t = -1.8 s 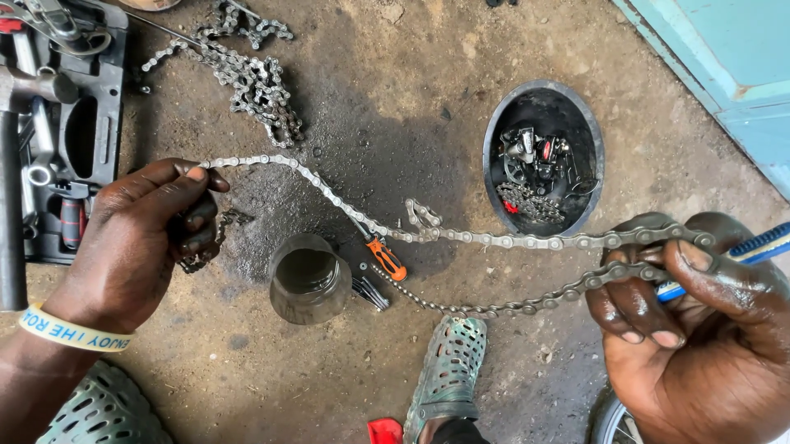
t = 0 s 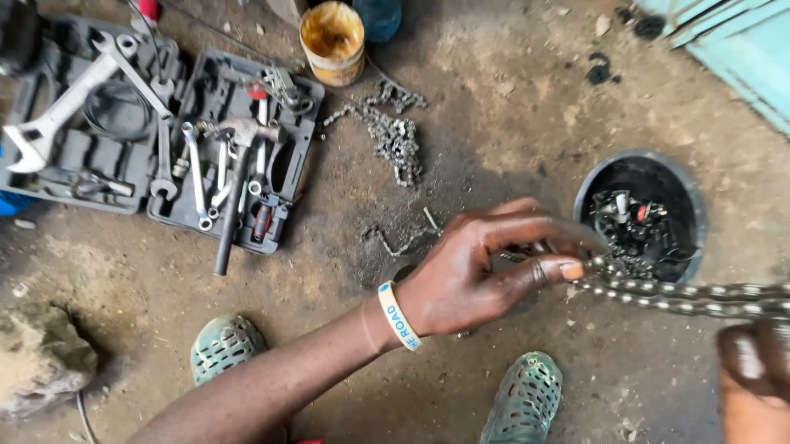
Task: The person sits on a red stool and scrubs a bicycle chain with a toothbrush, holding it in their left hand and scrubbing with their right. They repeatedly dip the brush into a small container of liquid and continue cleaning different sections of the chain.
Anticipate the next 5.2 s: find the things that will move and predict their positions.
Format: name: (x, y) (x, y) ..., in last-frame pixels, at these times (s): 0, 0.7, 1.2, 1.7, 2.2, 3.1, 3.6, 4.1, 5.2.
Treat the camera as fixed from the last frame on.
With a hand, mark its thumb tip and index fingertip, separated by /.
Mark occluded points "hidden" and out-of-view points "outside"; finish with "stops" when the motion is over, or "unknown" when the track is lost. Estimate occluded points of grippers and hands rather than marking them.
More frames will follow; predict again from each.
long bicycle chain: (660, 294) hidden hidden hidden (770, 408) outside outside outside outside
blue toothbrush: hidden hidden hidden (745, 355) hidden outside outside outside outside

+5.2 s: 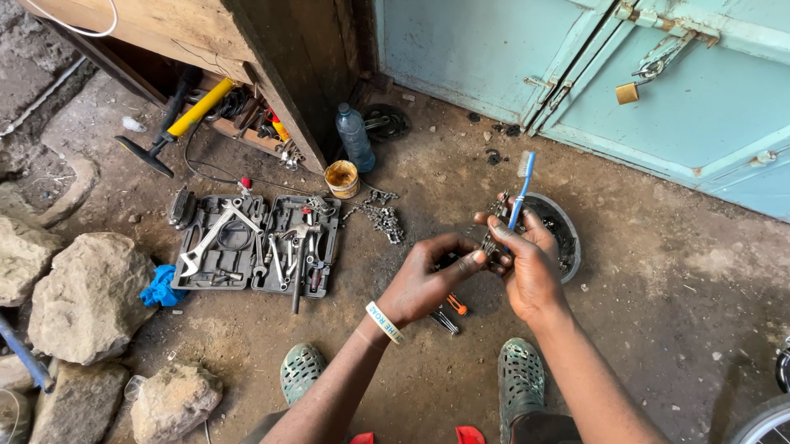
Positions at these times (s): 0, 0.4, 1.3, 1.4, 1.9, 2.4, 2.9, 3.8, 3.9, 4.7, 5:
long bicycle chain: (491, 250) (463, 235) (487, 219) (512, 215) (471, 228) (440, 224) (412, 248) (414, 210) (409, 213) (536, 144) (579, 130)
blue toothbrush: (522, 194) (511, 211) (551, 192) (611, 179) (559, 196) (460, 222) (462, 213) (447, 227) (478, 207) (770, 23) outside
left hand: (485, 254)/(488, 254) (450, 232)/(454, 239) (459, 261)/(455, 251) (448, 262)/(446, 254) (445, 227)/(443, 219) (453, 231)/(444, 220) (404, 211)/(399, 191) (363, 199)/(338, 172) (362, 195)/(339, 171) (434, 272)/(443, 273) (459, 276)/(455, 276)
right hand: (488, 218)/(498, 200) (474, 228)/(484, 235) (512, 205)/(517, 202) (557, 192)/(563, 196) (537, 205)/(538, 223) (432, 261)/(437, 243) (451, 248)/(456, 235) (433, 260)/(435, 264) (453, 243)/(449, 239) (672, 38)/(652, 67) outside

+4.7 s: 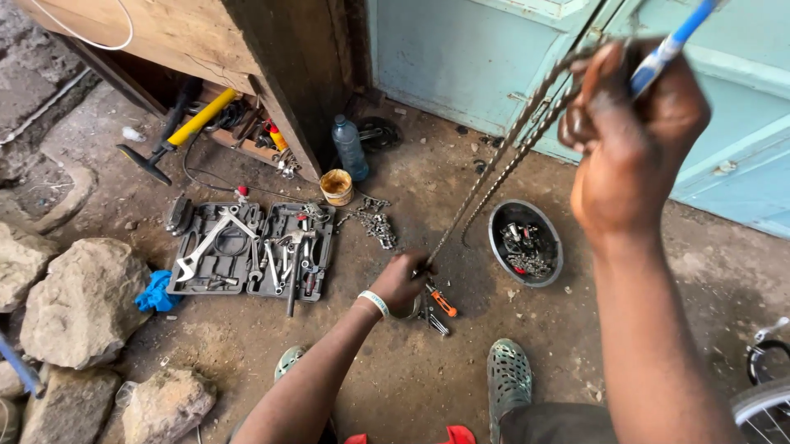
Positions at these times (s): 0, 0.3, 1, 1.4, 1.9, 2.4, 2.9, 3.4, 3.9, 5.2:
long bicycle chain: (512, 148) (547, 135) (556, 141) (489, 169) (506, 158) (515, 148) (488, 157) (466, 177) (442, 209) (447, 205)
blue toothbrush: (670, 47) outside (740, 13) (587, 54) (638, 30) (661, 35) (611, 49) (565, 95) (482, 141) (501, 121)
left hand: (425, 270)/(433, 272) (448, 274)/(444, 273) (446, 238)/(447, 235) (449, 279)/(461, 271) (446, 277)/(427, 277) (453, 245)/(450, 244) (453, 275)/(443, 274) (439, 284)/(434, 279) (424, 287)/(421, 286) (426, 281)/(421, 280)
right hand: (603, 57)/(592, 79) outside/(695, 15) (668, 18)/(667, 54) (537, 92)/(540, 110) (559, 42)/(584, 95) (586, 19)/(589, 64) (536, 40)/(547, 86) (487, 79)/(522, 135) (453, 170)/(473, 203) (457, 135)/(493, 173)

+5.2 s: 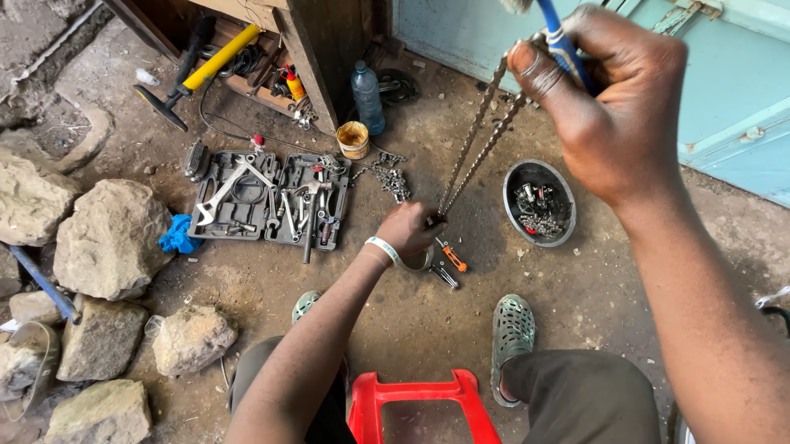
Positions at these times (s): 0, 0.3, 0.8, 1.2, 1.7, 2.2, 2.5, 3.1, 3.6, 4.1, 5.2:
long bicycle chain: (478, 142) (444, 199) (422, 250) (415, 238) (436, 235) (414, 246) (412, 254) (419, 242) (408, 246) hidden (415, 256)
blue toothbrush: (557, 35) (465, 141) (426, 219) (423, 193) (458, 175) (422, 196) (417, 236) (421, 190) (449, 165) (467, 169) (455, 161)
left hand: (445, 225)/(440, 226) (437, 241)/(433, 239) (419, 245)/(419, 233) (411, 250)/(411, 231) (431, 256)/(429, 254) (406, 261)/(405, 259) (407, 261)/(406, 258) (416, 256)/(419, 240) (426, 264)/(422, 261) (421, 257)/(416, 255) (402, 253)/(408, 248)
right hand: (509, 50)/(542, 90) (460, 155)/(471, 175) (432, 236)/(441, 241) (426, 214)/(436, 226) (444, 193)/(457, 214) (424, 213)/(435, 227) (422, 251)/(428, 256) (413, 206)/(415, 203) (436, 187)/(433, 187) (454, 192)/(450, 191) (456, 173)/(454, 180)

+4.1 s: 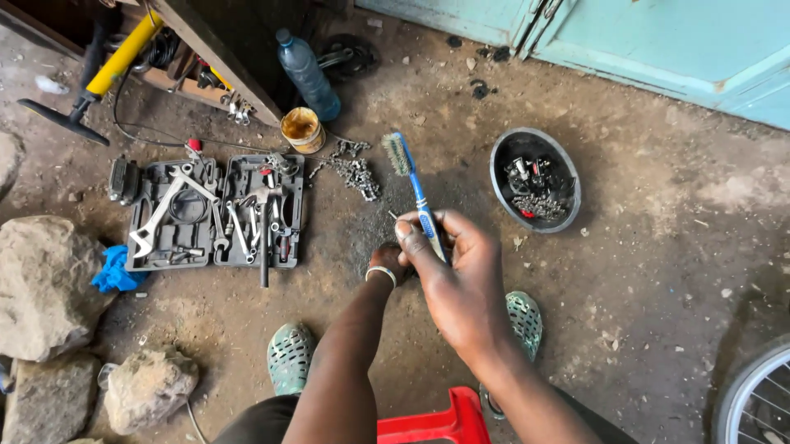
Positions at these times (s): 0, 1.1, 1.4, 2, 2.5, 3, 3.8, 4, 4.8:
blue toothbrush: (417, 191) (401, 177) (396, 163) (419, 167) (408, 233) (430, 251) (422, 256) (424, 255) (410, 236)
left hand: (405, 265)/(399, 261) (376, 270)/(385, 261) (400, 281)/(405, 272) (406, 279)/(401, 277) (401, 284)/(400, 281) (424, 290)/(418, 285) (396, 284)/(404, 285) (410, 289)/(410, 293) (405, 263)/(394, 256)
right hand: (399, 231)/(395, 226) (405, 195)/(404, 204) (397, 185)/(399, 198) (425, 191)/(425, 204) (420, 251)/(419, 258) (432, 271)/(436, 271) (415, 272)/(417, 265) (417, 270)/(420, 265) (412, 258)/(413, 250)

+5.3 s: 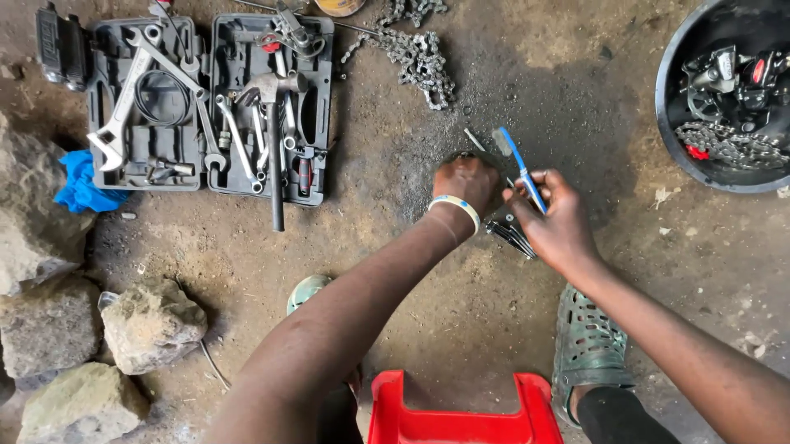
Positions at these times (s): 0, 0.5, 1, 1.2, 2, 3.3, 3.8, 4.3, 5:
long bicycle chain: hidden hidden (484, 187) (489, 187) (515, 182) (515, 164) (513, 169) (512, 182) (495, 172)
blue toothbrush: (521, 168) (531, 176) (534, 175) (520, 169) (635, 114) (555, 127) (598, 115) (609, 139) (540, 129)
left hand: (478, 190)/(481, 192) (485, 194)/(476, 193) (475, 179)/(487, 170) (493, 156)/(508, 152) (471, 183)/(476, 159) (508, 162)/(486, 117) (493, 171)/(485, 175) (494, 165)/(481, 156) (489, 193)/(497, 162)
right hand: (506, 194)/(518, 183) (516, 201)/(525, 191) (511, 213)/(522, 186) (484, 218)/(499, 177) (573, 192)/(576, 171) (512, 188)/(513, 147) (530, 168)/(551, 146) (545, 197)/(558, 187) (509, 166)/(518, 155)

